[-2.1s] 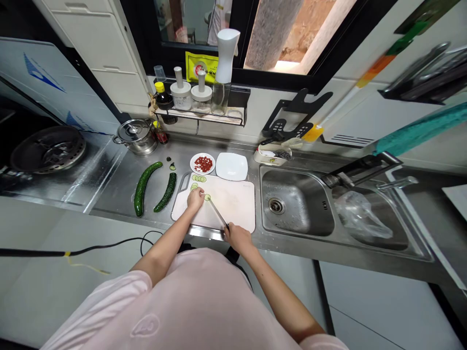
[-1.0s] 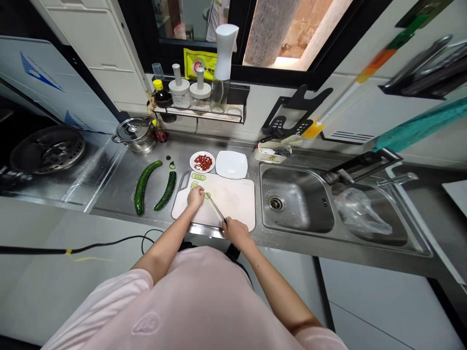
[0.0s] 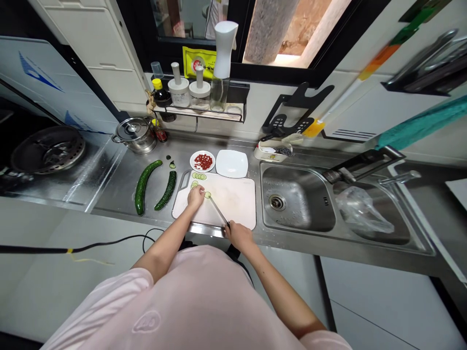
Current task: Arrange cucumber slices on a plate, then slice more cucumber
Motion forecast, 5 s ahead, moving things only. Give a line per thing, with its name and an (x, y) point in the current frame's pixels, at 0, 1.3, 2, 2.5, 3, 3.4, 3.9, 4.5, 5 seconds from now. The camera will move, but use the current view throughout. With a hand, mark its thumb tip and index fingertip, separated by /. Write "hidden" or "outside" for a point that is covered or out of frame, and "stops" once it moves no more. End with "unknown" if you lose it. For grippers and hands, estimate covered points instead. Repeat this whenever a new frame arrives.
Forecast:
black-handled kitchen knife: (220, 214) (221, 214) (235, 209) (236, 204) stops
round cucumber slice: (207, 194) (208, 193) (208, 194) (207, 195) (196, 191) (193, 190) (193, 190) hidden hidden
left hand: (203, 193)/(204, 191) (205, 195)/(206, 191) (206, 194)/(206, 193) (204, 193)/(206, 192) (192, 191)/(192, 187) (188, 190)/(189, 187) (189, 190)/(190, 187) (201, 181)/(202, 176) (202, 178)/(203, 176)
right hand: (226, 226)/(230, 228) (227, 227)/(230, 229) (238, 222)/(242, 227) (238, 216)/(242, 220) stops

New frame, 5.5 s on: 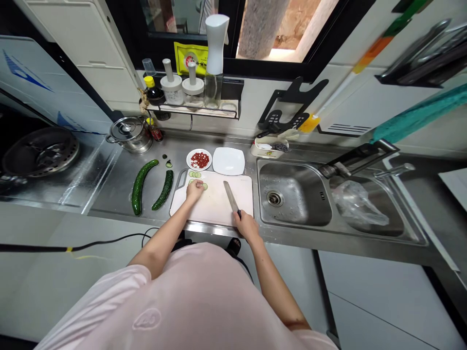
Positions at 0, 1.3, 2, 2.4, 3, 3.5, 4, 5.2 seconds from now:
black-handled kitchen knife: (232, 200) (218, 213) stops
right hand: (235, 213)/(238, 216) (222, 222)/(227, 225) (223, 224)/(227, 227) (222, 222)/(225, 224) (222, 221)/(225, 223) (222, 222)/(226, 225) (224, 224)/(227, 227) (222, 222)/(224, 223)

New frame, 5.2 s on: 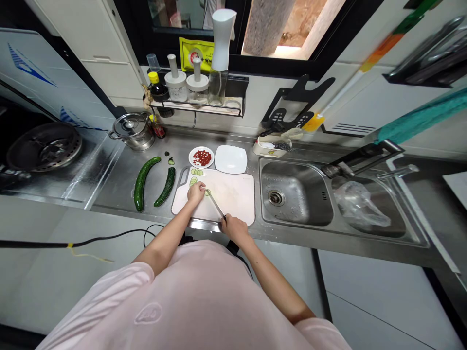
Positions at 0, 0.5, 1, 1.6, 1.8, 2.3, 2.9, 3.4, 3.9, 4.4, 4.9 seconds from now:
black-handled kitchen knife: (218, 208) (221, 212) (220, 212) (218, 209) (218, 209) (217, 209) (220, 212) (221, 213) (238, 199) stops
right hand: (223, 219)/(226, 221) (227, 225)/(230, 228) (226, 224)/(229, 226) (223, 220)/(226, 222) (223, 220)/(226, 222) (223, 220)/(226, 222) (226, 225)/(229, 227) (228, 227)/(231, 230) (240, 214)/(243, 217) stops

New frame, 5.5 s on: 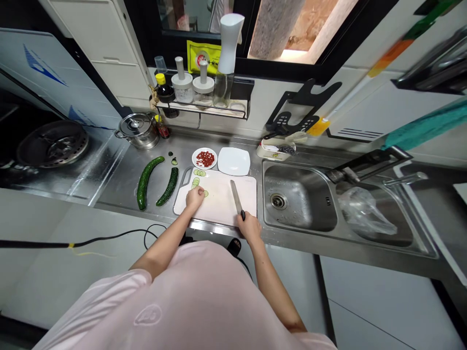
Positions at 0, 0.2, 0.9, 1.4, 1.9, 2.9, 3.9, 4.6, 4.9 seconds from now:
black-handled kitchen knife: (237, 199) (237, 199) (237, 199) (236, 198) (237, 198) (236, 198) (223, 212) stops
round cucumber slice: (206, 193) (199, 190) (195, 188) (195, 187) hidden hidden hidden hidden hidden
round cucumber slice: (202, 173) (202, 173) (202, 173) (202, 173) (202, 173) (212, 191) stops
left hand: (203, 193)/(203, 192) (197, 191)/(197, 189) (191, 190)/(191, 187) (192, 187)/(193, 185) (202, 175)/(201, 172) (210, 191)/(209, 189) stops
right hand: (240, 215)/(242, 218) (240, 216)/(243, 218) (240, 215)/(242, 217) (240, 215)/(242, 217) (241, 215)/(243, 217) (240, 214)/(242, 216) (227, 222)/(231, 225) stops

